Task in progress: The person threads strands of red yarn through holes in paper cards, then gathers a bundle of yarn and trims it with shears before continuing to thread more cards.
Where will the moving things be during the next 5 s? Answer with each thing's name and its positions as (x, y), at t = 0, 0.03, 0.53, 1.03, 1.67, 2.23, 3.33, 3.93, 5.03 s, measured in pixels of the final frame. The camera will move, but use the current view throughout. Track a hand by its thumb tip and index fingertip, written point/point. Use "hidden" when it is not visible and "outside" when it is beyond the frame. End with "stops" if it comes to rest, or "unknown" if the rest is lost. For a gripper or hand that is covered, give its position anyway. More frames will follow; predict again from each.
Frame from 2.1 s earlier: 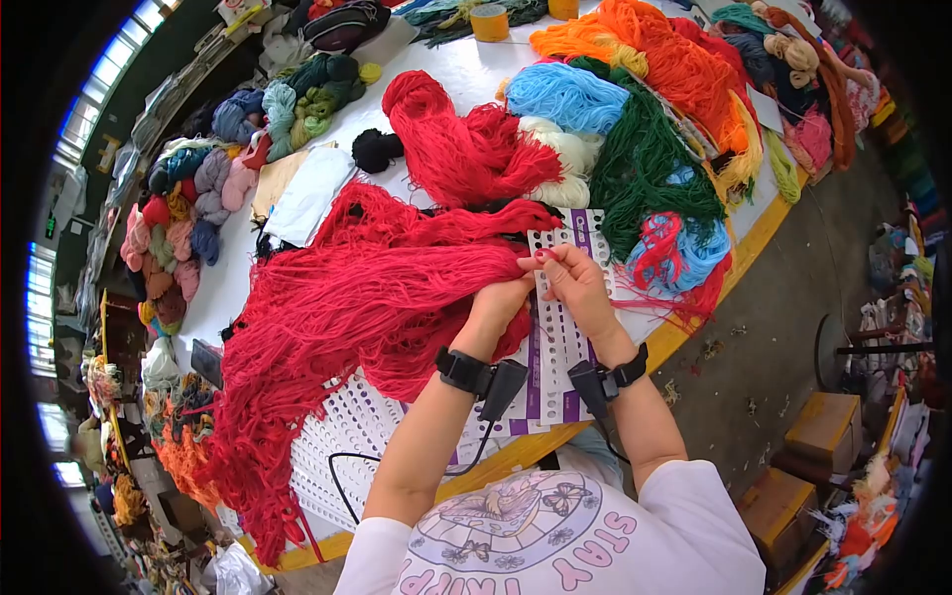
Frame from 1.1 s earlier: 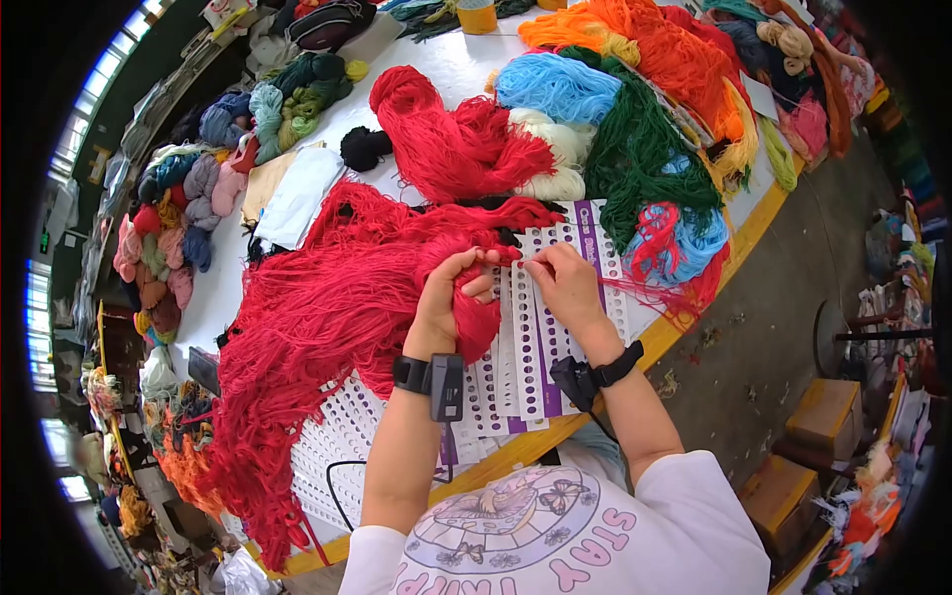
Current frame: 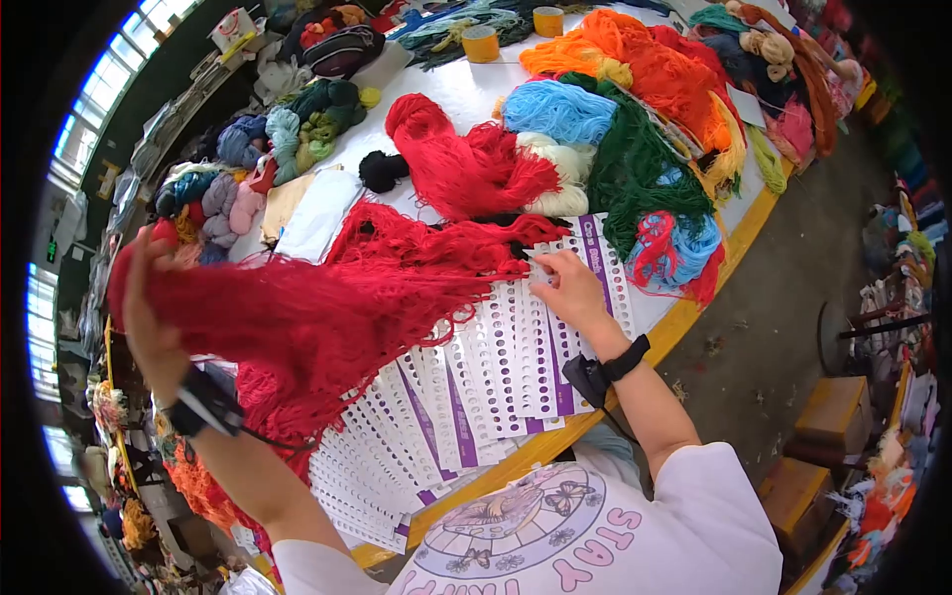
thick hank of red yarn: (223, 309) (233, 311) (432, 299) (435, 298) (385, 303) (456, 284) (467, 281) (463, 276) (356, 298)
white and purple punched card: hidden hidden hidden hidden hidden (561, 327) (573, 333) (569, 329) (448, 344)
left hand: (155, 264)/(178, 237) (177, 268)/(206, 235) (474, 258)/(517, 260) (480, 260)/(512, 259) (337, 264)/(347, 247) (544, 255)/(549, 261) (546, 270)/(553, 279) (519, 257)/(536, 254) (305, 244)/(311, 239)
right hand: (533, 288)/(537, 263) (532, 286)/(534, 264) (516, 275)/(508, 276) (514, 277)/(507, 277) (708, 252)/(701, 253) (550, 261)/(539, 255) (559, 268)/(563, 266) (559, 264)/(568, 267) (478, 274)/(492, 255)

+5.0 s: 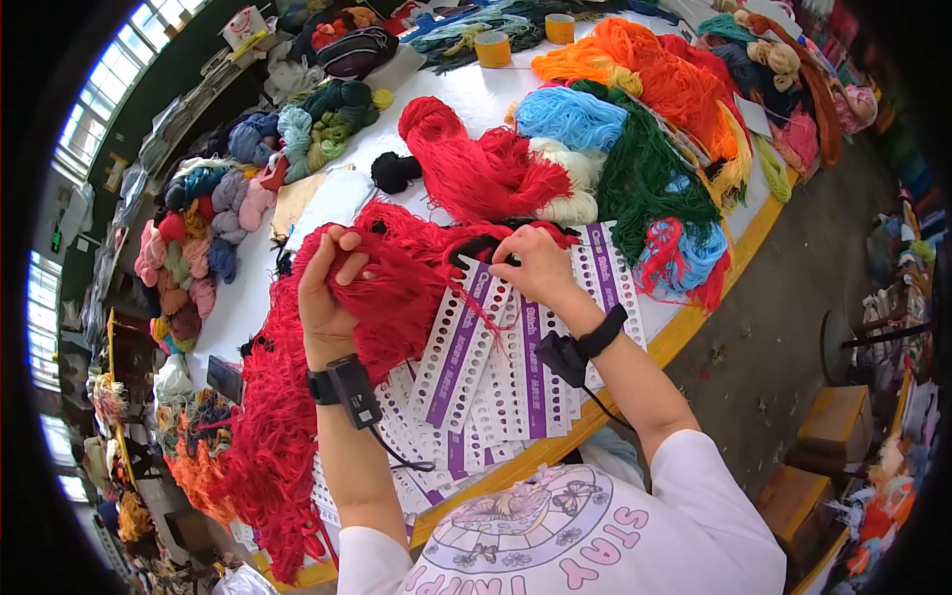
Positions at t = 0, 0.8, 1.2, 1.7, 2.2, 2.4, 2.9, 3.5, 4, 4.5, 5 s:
thick hank of red yarn: (372, 295) (289, 314) (423, 313) (424, 309) (442, 309) (451, 301) (474, 307) (470, 305) (477, 310) (464, 312) (466, 310)
white and purple punched card: (460, 344) (556, 320) (544, 332) (524, 320) (549, 317) (559, 306) (564, 326) hidden hidden hidden hidden
bunch of white and purple punched cards: (607, 295) (607, 295) (607, 295) (598, 309) (602, 288) (625, 281) (614, 323) (610, 314) stops
left hand: (322, 239)/(328, 234) (225, 261)/(235, 263) (522, 324)/(519, 328) (505, 315)/(502, 327) (526, 317)/(523, 328) (538, 303)/(534, 318) (556, 307)/(542, 294) (547, 303)/(538, 306) (535, 288)/(546, 296) (514, 303)/(530, 308) (518, 301)/(534, 308)
right hand: (491, 276)/(504, 257) (580, 237)/(573, 233) (554, 237)/(551, 240) (559, 239)/(560, 230) (584, 179)/(585, 175) (604, 176)/(603, 172) (583, 224)/(583, 211) (616, 308)/(626, 284) (621, 309)/(628, 293) stops

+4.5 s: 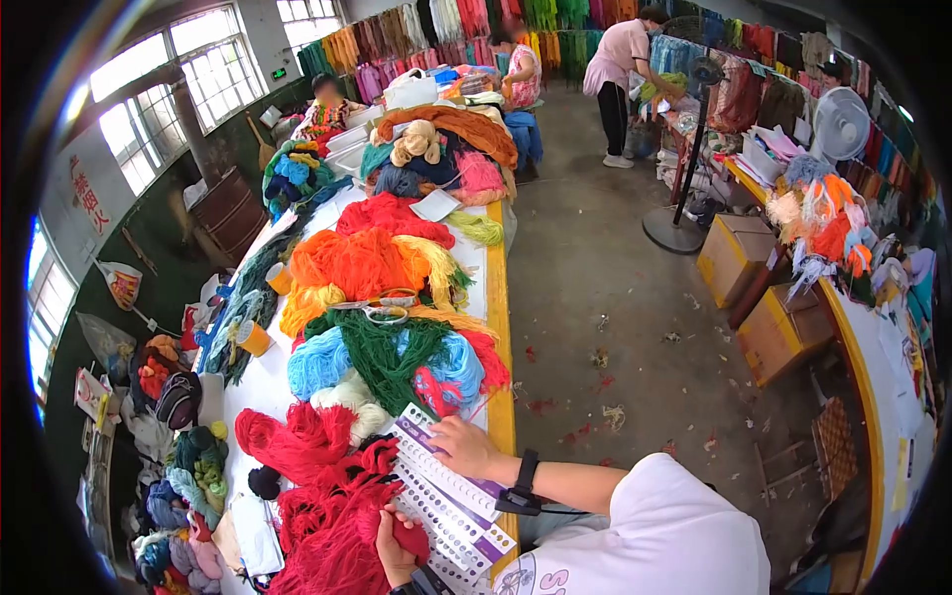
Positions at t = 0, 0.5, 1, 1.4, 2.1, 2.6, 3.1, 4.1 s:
thick hank of red yarn: (357, 540) (355, 538) (334, 532) (339, 533) (340, 532) (345, 526) (345, 534) (355, 518)
white and purple punched card: hidden hidden hidden (426, 516) (426, 516) (426, 516) (426, 516) (427, 490)
left hand: (379, 512)/(390, 506) (377, 510)/(390, 505) (338, 495)/(358, 476) (343, 500)/(362, 479) (342, 502)/(363, 485) (358, 498)/(367, 486) (331, 511)/(340, 501) (363, 477)/(371, 474)
right hand: (439, 454)/(432, 443) (439, 454)/(434, 443) (368, 488)/(364, 487) (374, 495)/(374, 495) (374, 493)/(372, 493) (374, 491)/(373, 493) (390, 452)/(387, 459) (394, 457)/(398, 460)

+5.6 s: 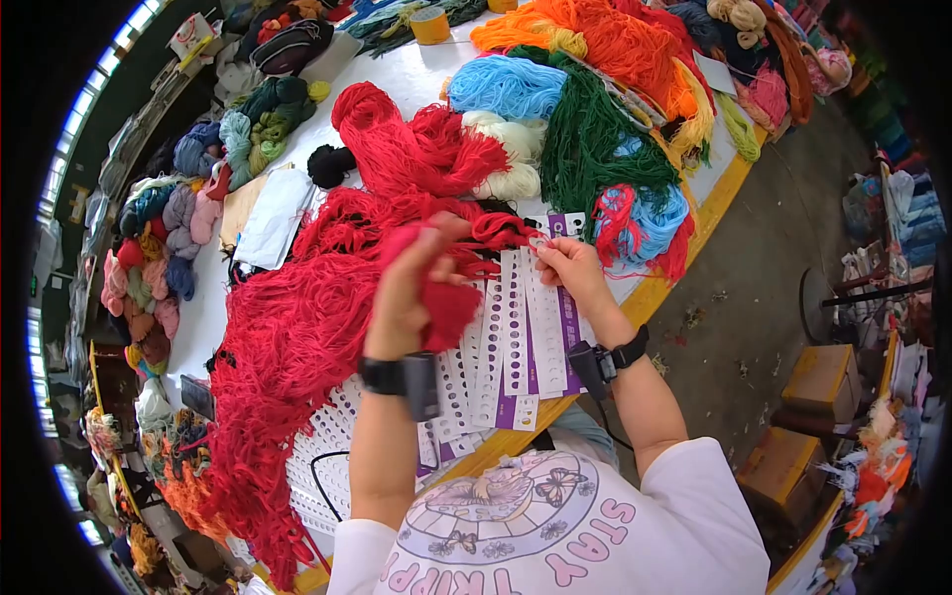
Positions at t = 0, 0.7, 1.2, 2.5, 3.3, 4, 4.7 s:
thick hank of red yarn: (416, 286) (427, 285) (441, 267) (443, 281) (415, 270) (419, 269) (429, 273)
left hand: (432, 230)/(449, 217) (501, 261)/(510, 258) (525, 250)/(522, 255) (532, 260)/(525, 265) (467, 230)/(507, 229) (466, 234)/(495, 236) (484, 248)/(507, 233)
right hand: (540, 249)/(538, 257) (545, 242)/(539, 249) (542, 244)/(538, 252) (542, 230)/(540, 245) (487, 251)/(479, 253) (498, 258)/(492, 256) (489, 259)/(484, 255)

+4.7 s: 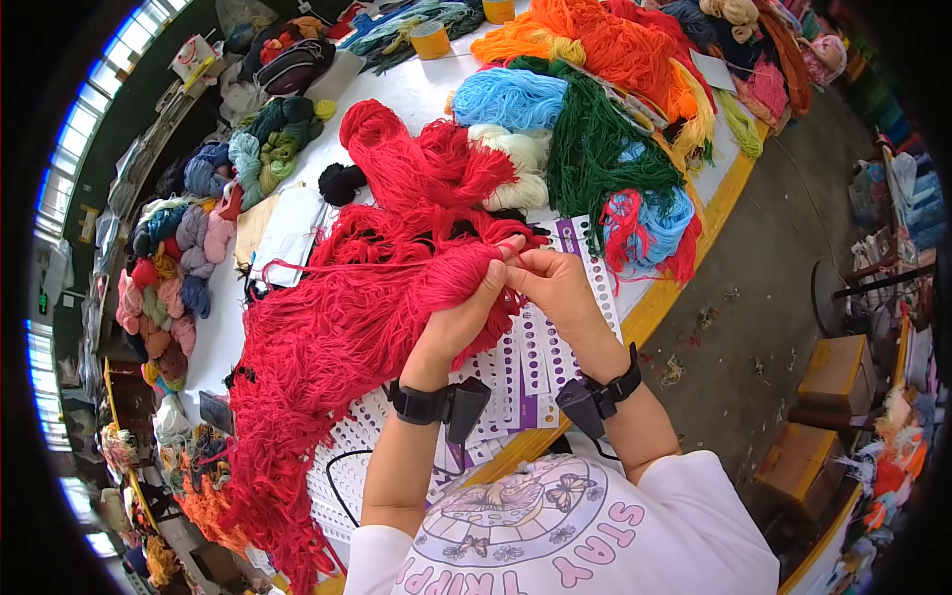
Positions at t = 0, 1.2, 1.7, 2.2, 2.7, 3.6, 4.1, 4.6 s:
thick hank of red yarn: (443, 286) (366, 306) (464, 277) (464, 272) (471, 268) (275, 296) (287, 515) outside
white and purple punched card: (553, 320) (553, 320) (585, 315) (578, 317) (578, 317) (564, 310) (562, 322) (555, 315)
left hand: (495, 260)/(517, 244) (310, 254)/(326, 244) (554, 262)/(557, 268) (533, 258)/(536, 264) (541, 244)/(546, 251) (191, 231)/(199, 232) unknown
right hand: (501, 270)/(496, 266) (807, 248)/(799, 261) (561, 260)/(549, 254) (567, 247)/(569, 245) (560, 255)/(560, 248) (567, 242)/(567, 228) (565, 245)/(562, 227) outside

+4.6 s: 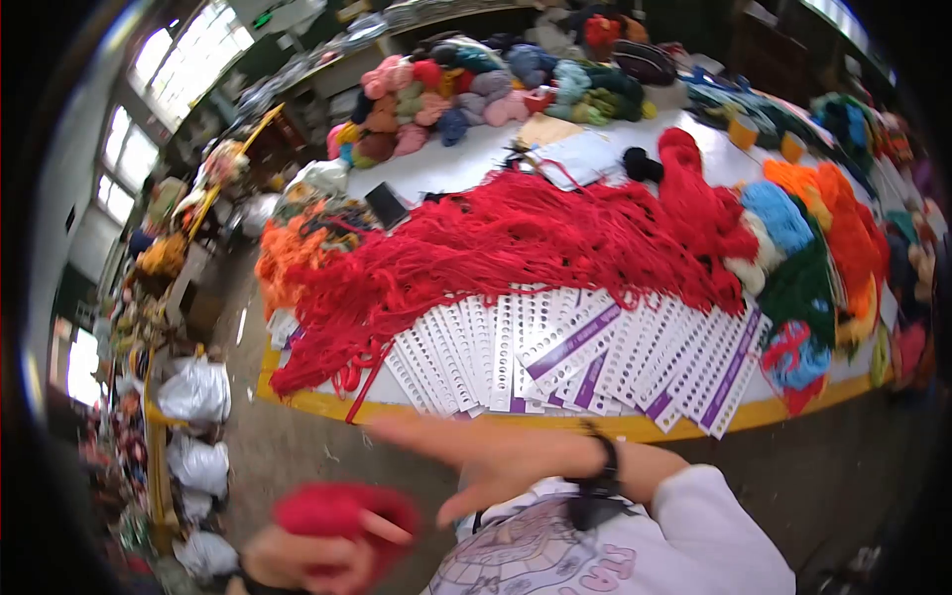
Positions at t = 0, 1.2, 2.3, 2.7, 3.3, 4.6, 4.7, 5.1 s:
thick hank of red yarn: (345, 524) hidden (505, 418) (554, 410) (607, 431) (678, 164) stops
spread of loose red yarn strands: (491, 250) (491, 250) (491, 250) (491, 250) (491, 250) (451, 267) (450, 266) (516, 237)

